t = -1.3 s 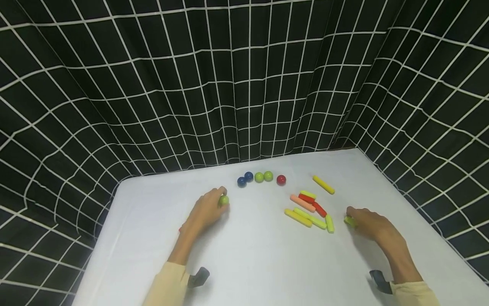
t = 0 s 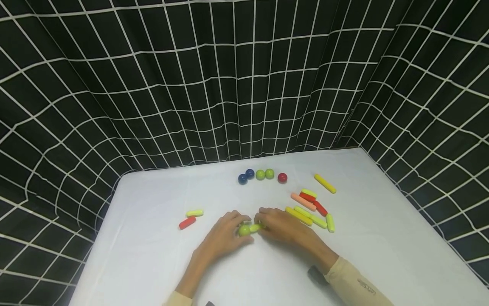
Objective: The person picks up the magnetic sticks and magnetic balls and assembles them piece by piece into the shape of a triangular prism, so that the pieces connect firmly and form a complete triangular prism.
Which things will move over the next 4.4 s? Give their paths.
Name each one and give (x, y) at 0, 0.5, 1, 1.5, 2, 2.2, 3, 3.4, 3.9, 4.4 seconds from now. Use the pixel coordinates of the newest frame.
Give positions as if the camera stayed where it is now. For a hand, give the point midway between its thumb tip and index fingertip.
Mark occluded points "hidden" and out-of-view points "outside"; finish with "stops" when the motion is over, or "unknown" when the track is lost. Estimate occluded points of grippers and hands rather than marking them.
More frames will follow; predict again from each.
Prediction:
red magnetic ball: (283, 178) (283, 178) (276, 198) (269, 220) stops
short lime-green magnetic stick: (331, 223) (331, 223) (331, 223) (331, 223) (331, 223) (331, 223) (321, 207) (273, 205) (267, 207) (267, 207)
right hand: (262, 228) (277, 193) (281, 192) (270, 223) (292, 213) (320, 213) (321, 209) (278, 202) (273, 200) (273, 181)

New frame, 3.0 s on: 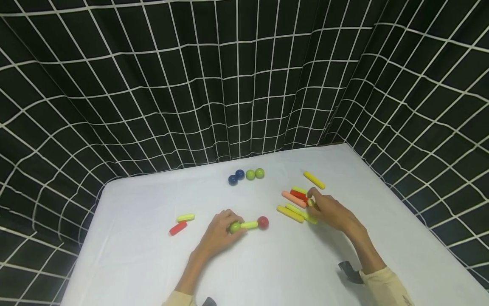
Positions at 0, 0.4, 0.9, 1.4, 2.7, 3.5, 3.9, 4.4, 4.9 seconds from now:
short lime-green magnetic stick: (311, 203) (265, 204) (258, 207) (258, 207) (258, 207) (258, 207) (258, 207) (259, 209) (252, 209)
green magnetic ball: (260, 173) (260, 173) (260, 173) (260, 181) (256, 196) (256, 196) (256, 196) (256, 196) (244, 199)
short lime-green magnetic stick: (186, 218) (186, 218) (186, 218) (186, 218) (186, 218) (188, 217) (211, 205) (235, 210) (238, 209)
left hand: (250, 227) (250, 228) (251, 227) (249, 227) (248, 225) (202, 210) (218, 204) (240, 208) (243, 209)
right hand: (311, 206) (269, 201) (264, 199) (263, 181) (256, 193) (264, 227) (264, 226) (263, 223) (259, 224)

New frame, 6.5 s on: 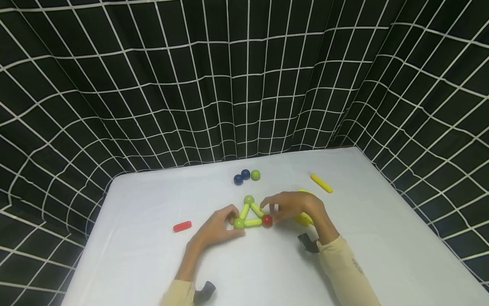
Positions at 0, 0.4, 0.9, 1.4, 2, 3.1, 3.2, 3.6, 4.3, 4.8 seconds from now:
short red magnetic stick: (317, 209) (317, 209) (322, 211) (299, 195) (242, 213) (239, 218) stops
short lime-green magnetic stick: (305, 192) (305, 192) (305, 192) (305, 192) (305, 192) (305, 192) (305, 192) (292, 199) (271, 210) (268, 213)
right hand: (274, 216) (308, 204) (321, 207) (302, 199) (246, 216) (294, 190) (303, 191) (310, 192) (277, 213) (274, 211)

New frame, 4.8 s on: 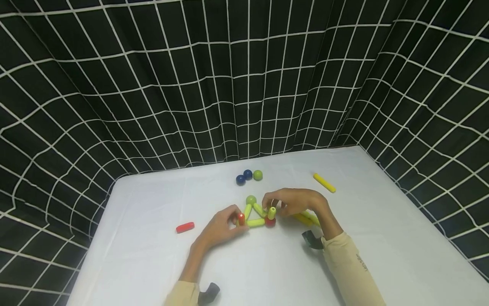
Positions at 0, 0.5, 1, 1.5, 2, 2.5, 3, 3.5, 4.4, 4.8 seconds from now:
blue magnetic ball: (248, 174) (247, 174) (255, 175) (275, 202) stops
blue magnetic ball: (241, 179) (241, 179) (241, 179) (241, 179) (241, 179) (241, 179) (236, 191) (242, 211) stops
left hand: (250, 225) (250, 225) (251, 225) (251, 224) (250, 226) (244, 182) (247, 192) (253, 218) (251, 222) (251, 223)
right hand: (277, 211) (253, 176) (258, 180) (280, 204) (277, 219) (274, 223) (274, 223) (276, 221) (310, 198) (315, 202)

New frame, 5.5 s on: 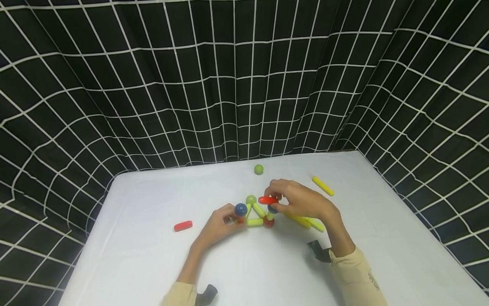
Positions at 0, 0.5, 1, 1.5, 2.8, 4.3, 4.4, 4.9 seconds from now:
green magnetic ball: hidden hidden hidden hidden hidden (237, 210) (239, 207) (257, 202)
short lime-green magnetic stick: (255, 222) (255, 222) (255, 222) (255, 222) (250, 219) (250, 214) (251, 212) (248, 209)
red magnetic ball: (269, 223) (269, 223) (269, 223) (269, 223) hidden (264, 217) (264, 217) (237, 218)
short lime-green magnetic stick: (259, 210) (259, 210) (259, 210) (259, 210) (260, 210) (259, 205) (261, 205) (250, 222)
green magnetic ball: (251, 200) (251, 200) (251, 200) (251, 200) (250, 197) (254, 192) (258, 191) (264, 227)
short lime-green magnetic stick: (248, 209) hidden hidden hidden (246, 210) hidden hidden (260, 213)
short red magnetic stick: (241, 219) (241, 220) (241, 219) (241, 219) (240, 214) (236, 206) (239, 200) (256, 194)
short lime-green magnetic stick: (270, 217) (270, 217) (270, 217) (270, 217) hidden (265, 210) (266, 209) (237, 212)
blue magnetic ball: (273, 208) (273, 208) (273, 208) (273, 208) (270, 202) (267, 199) (267, 199) (256, 183)
blue magnetic ball: (241, 209) (241, 209) (241, 209) (241, 209) (239, 204) (236, 197) (238, 191) (236, 202)
short red magnetic stick: (267, 200) (257, 208) (257, 208) (258, 207) (255, 203) (252, 199) (253, 195) (247, 193)
long pink magnetic stick: hidden hidden hidden hidden (264, 223) (251, 207) (251, 205) (247, 202)
left hand: (249, 224) (250, 223) (250, 223) (249, 222) (248, 217) (244, 209) (244, 209) (249, 214)
right hand: (274, 204) (265, 212) (262, 210) (290, 197) (279, 230) (283, 219) (278, 216) (271, 219)

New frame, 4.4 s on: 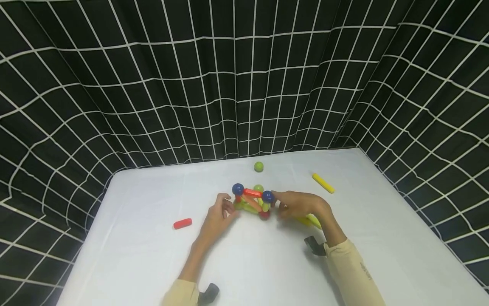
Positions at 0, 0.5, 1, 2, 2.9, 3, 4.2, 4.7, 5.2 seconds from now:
green magnetic ball: (238, 205) (257, 199) (270, 204) stops
red magnetic ball: (264, 215) (237, 216) hidden hidden hidden hidden hidden hidden hidden
short lime-green magnetic stick: (261, 202) (250, 220) (249, 215) stops
green magnetic ball: (258, 189) (264, 225) (256, 228) stops
short red magnetic stick: (238, 198) (256, 192) (270, 196) stops
short lime-green magnetic stick: (266, 207) (237, 210) (242, 198) stops
blue magnetic ball: (267, 196) (256, 181) (271, 187) stops
blue magnetic ball: (238, 189) (236, 199) (241, 188) stops
short lime-green magnetic stick: (316, 222) (316, 222) (316, 222) (316, 222) (329, 209) (322, 210) (260, 220) stops
short lime-green magnetic stick: (301, 212) (301, 212) (301, 212) (301, 212) (309, 203) stops
green magnetic ball: (259, 167) (259, 167) (259, 167) (259, 167) (259, 167) (259, 167) (259, 167) (259, 167) (281, 169)
left hand: (244, 207) (248, 212) (252, 200) stops
right hand: (279, 214) (271, 217) (271, 204) (316, 210) (322, 202) (308, 200) (263, 215) (267, 167) (281, 169)

